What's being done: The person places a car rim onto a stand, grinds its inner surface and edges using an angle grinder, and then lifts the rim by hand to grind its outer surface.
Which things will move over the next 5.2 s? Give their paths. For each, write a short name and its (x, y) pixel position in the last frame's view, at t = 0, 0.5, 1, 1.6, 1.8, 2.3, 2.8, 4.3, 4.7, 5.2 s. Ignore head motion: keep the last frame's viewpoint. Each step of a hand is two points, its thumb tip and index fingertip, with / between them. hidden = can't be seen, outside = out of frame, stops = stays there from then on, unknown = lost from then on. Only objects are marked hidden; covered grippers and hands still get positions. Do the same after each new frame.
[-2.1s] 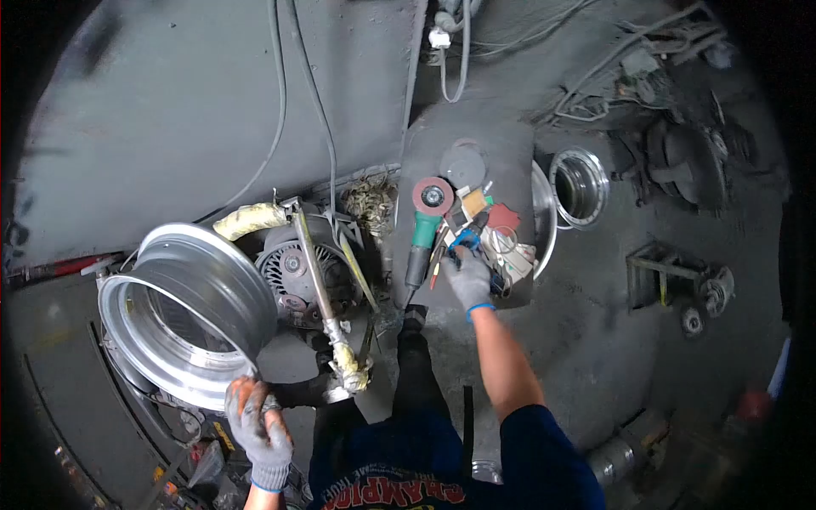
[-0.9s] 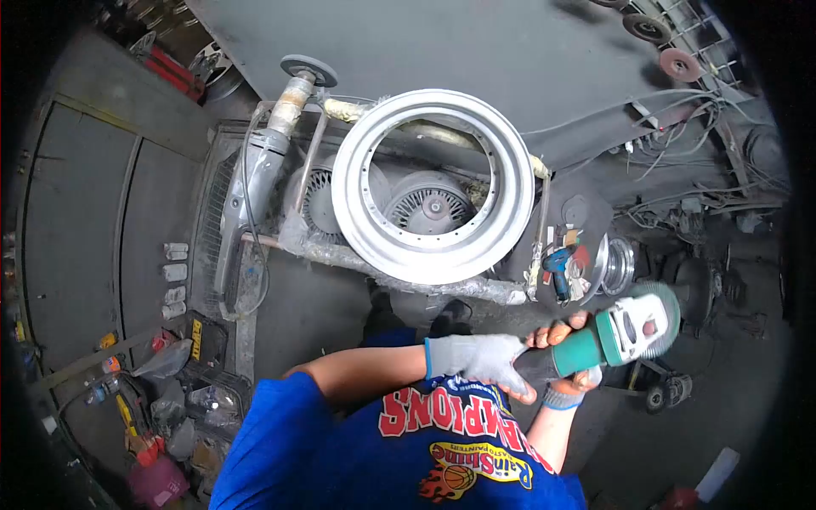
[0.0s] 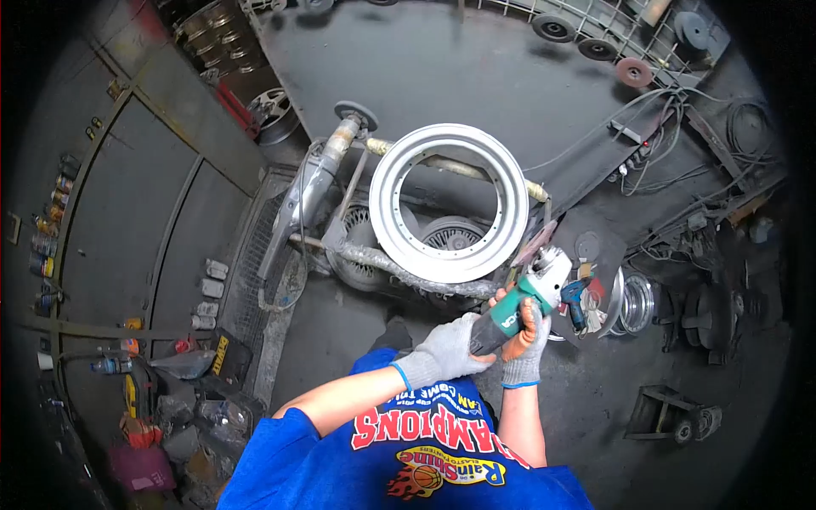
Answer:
green angle grinder: (520, 301) (525, 241) (500, 214) (425, 202) (419, 207) (474, 197) (443, 195) (416, 184) (511, 203) (413, 182)
left hand: (491, 359)/(478, 320) (476, 302)/(485, 256) (453, 267)/(452, 269) (418, 185)/(439, 192) (403, 199)/(425, 207) (463, 174)/(476, 185) (433, 177)/(454, 186) (408, 154)/(426, 164) (511, 160)/(516, 174) (387, 145)/(428, 157)
right hand: (524, 301)/(523, 285) (500, 224)/(520, 211) (453, 202)/(477, 187) (418, 195)/(432, 172) (414, 193)/(424, 171) (452, 190)/(465, 176) (429, 178)/(452, 167) (408, 169)/(423, 164) (502, 186)/(511, 197) (399, 161)/(416, 151)

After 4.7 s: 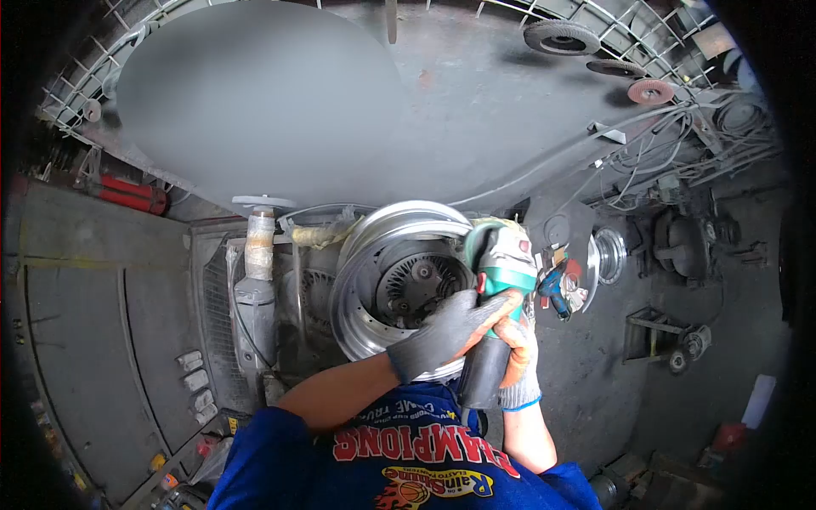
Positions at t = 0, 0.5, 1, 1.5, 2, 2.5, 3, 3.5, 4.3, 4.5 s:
green angle grinder: (500, 300) (375, 327) (438, 295) (445, 297) (384, 306) (510, 289) (379, 309) (518, 289) (389, 317) (413, 303)
left hand: (511, 298)/(514, 300) (345, 342)/(399, 319) (430, 292)/(449, 293) (423, 312)/(458, 307) (348, 304)/(401, 294) (510, 270)/(516, 293) (319, 309)/(391, 298) (519, 261)/(520, 291) (394, 341)/(406, 323) (418, 341)/(415, 312)
right hand: (498, 320)/(501, 298) (377, 378)/(381, 319) (436, 331)/(430, 298) (453, 339)/(439, 289) (370, 324)/(375, 313) (537, 282)/(500, 276) (363, 304)/(357, 313) (543, 271)/(512, 271) (410, 367)/(403, 302) (429, 355)/(424, 290)

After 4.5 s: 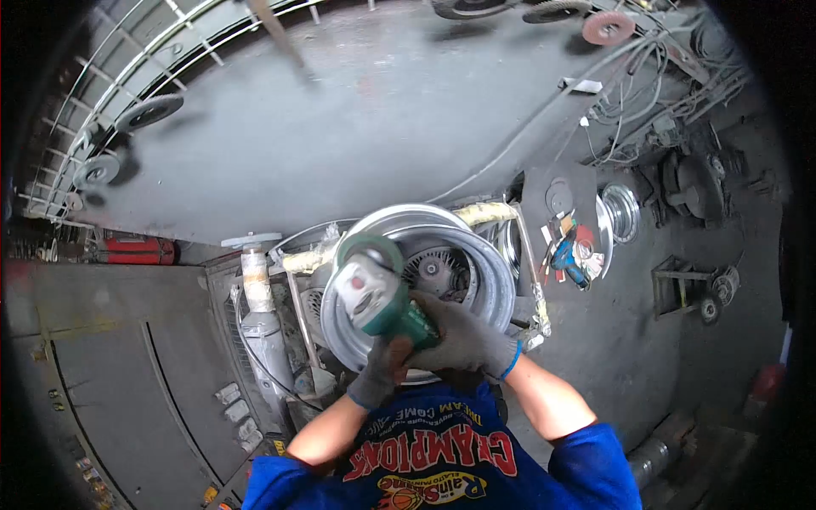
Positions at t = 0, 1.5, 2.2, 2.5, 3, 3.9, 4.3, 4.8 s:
green angle grinder: (398, 314) (473, 311) (384, 345) (350, 370) (416, 334) (467, 297) (416, 322) (437, 303)
left hand: (416, 348)/(410, 319) (478, 340)/(475, 336) (392, 375)/(409, 334) (365, 398)/(377, 353) (429, 360)/(444, 329) (483, 319)/(488, 306) (433, 337)/(446, 320) (446, 310)/(450, 300)
right hand: (410, 369)/(401, 302) (454, 351)/(455, 321) (486, 313)/(496, 288) (484, 258)/(468, 229) (431, 385)/(414, 357) (465, 353)/(453, 333) (437, 370)/(424, 347) (450, 356)/(431, 342)

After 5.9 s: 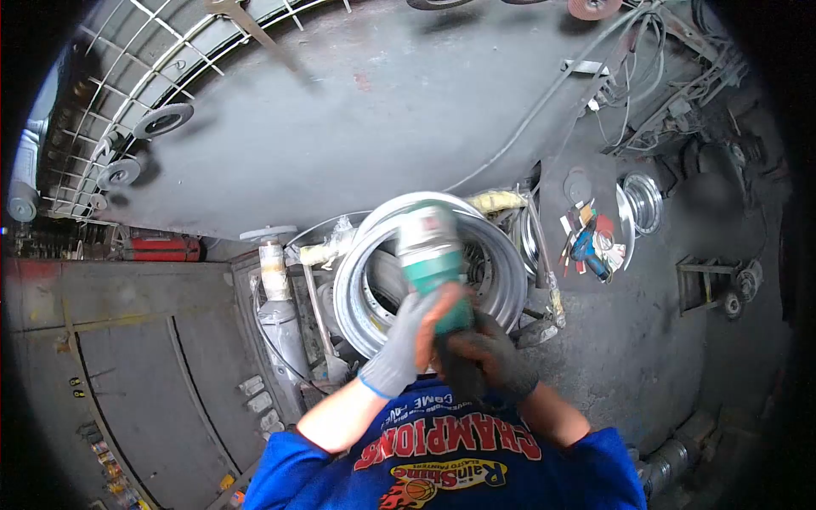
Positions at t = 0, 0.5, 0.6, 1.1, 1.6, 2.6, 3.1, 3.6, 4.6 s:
green angle grinder: (440, 288) (395, 305) (354, 325) (409, 292) (411, 292) (510, 278) (379, 328) (432, 291) (493, 295)
left hand: (447, 292)/(462, 294) (383, 312)/(442, 306) (324, 330)/(393, 316) (379, 263)/(426, 276) (388, 280)/(455, 293) (518, 264)/(523, 269) (401, 359)/(408, 349) (445, 319)/(448, 313) (499, 328)/(498, 314)
right hand: (455, 340)/(437, 329) (421, 373)/(410, 332) (373, 386)/(372, 345) (425, 323)/(407, 324) (433, 327)/(418, 319) (542, 295)/(489, 304) (408, 371)/(410, 340) (446, 335)/(443, 309) (470, 346)/(463, 325)

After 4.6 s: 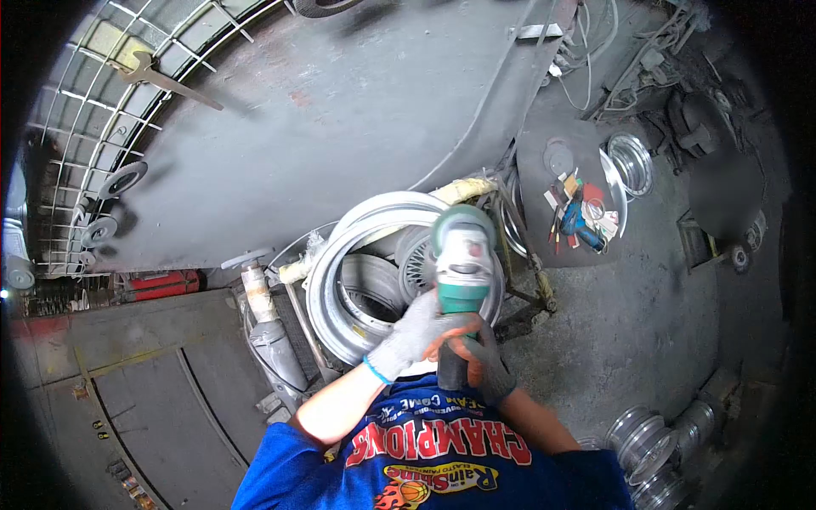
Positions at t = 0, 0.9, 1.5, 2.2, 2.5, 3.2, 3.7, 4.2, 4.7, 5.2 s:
green angle grinder: (462, 292) (315, 369) (364, 323) (433, 279) (353, 327) (387, 298) (368, 317) (391, 289) (319, 329) (375, 288)
left hand: (470, 327)/(470, 311) (328, 396)/(345, 355) (376, 347)/(394, 313) (450, 320)/(454, 288) (365, 345)/(384, 314) (399, 322)/(400, 306) (385, 338)/(395, 316) (404, 300)/(411, 287) (307, 350)/(361, 311) (387, 294)/(410, 290)
right hand: (443, 349)/(437, 326) (454, 245)/(438, 222) (392, 371)/(385, 335) (430, 364)/(411, 331) (375, 371)/(377, 333) (401, 355)/(394, 317) (387, 368)/(384, 342) (408, 349)/(400, 321) (326, 381)/(340, 340) (383, 325)/(383, 344)

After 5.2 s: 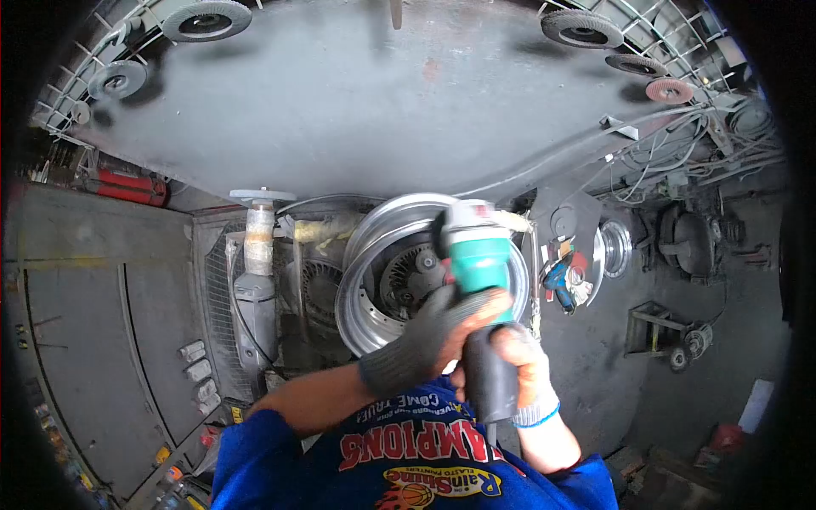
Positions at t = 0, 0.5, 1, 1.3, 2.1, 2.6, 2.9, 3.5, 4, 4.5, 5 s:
green angle grinder: (482, 293) (387, 314) (498, 285) (504, 290) (542, 310) (392, 330) (406, 319) (455, 304) (455, 299) (443, 315) (490, 307)
left hand: (495, 303)/(501, 304) (357, 316)/(435, 309) (497, 262)/(512, 303) (506, 283)/(522, 302) (551, 313)/(549, 313) (414, 364)/(433, 324) (415, 346)/(435, 311) (466, 319)/(484, 307) (457, 303)/(472, 299) (471, 351)/(464, 314) (504, 341)/(503, 323)
right hand: (510, 333)/(466, 347) (443, 344)/(404, 335) (532, 298)/(472, 326) (529, 329)/(480, 336) (561, 342)/(504, 333) (421, 381)/(417, 341) (423, 376)/(422, 354) (468, 351)/(457, 316) (453, 345)/(457, 311) (441, 359)/(444, 315) (456, 364)/(460, 334)

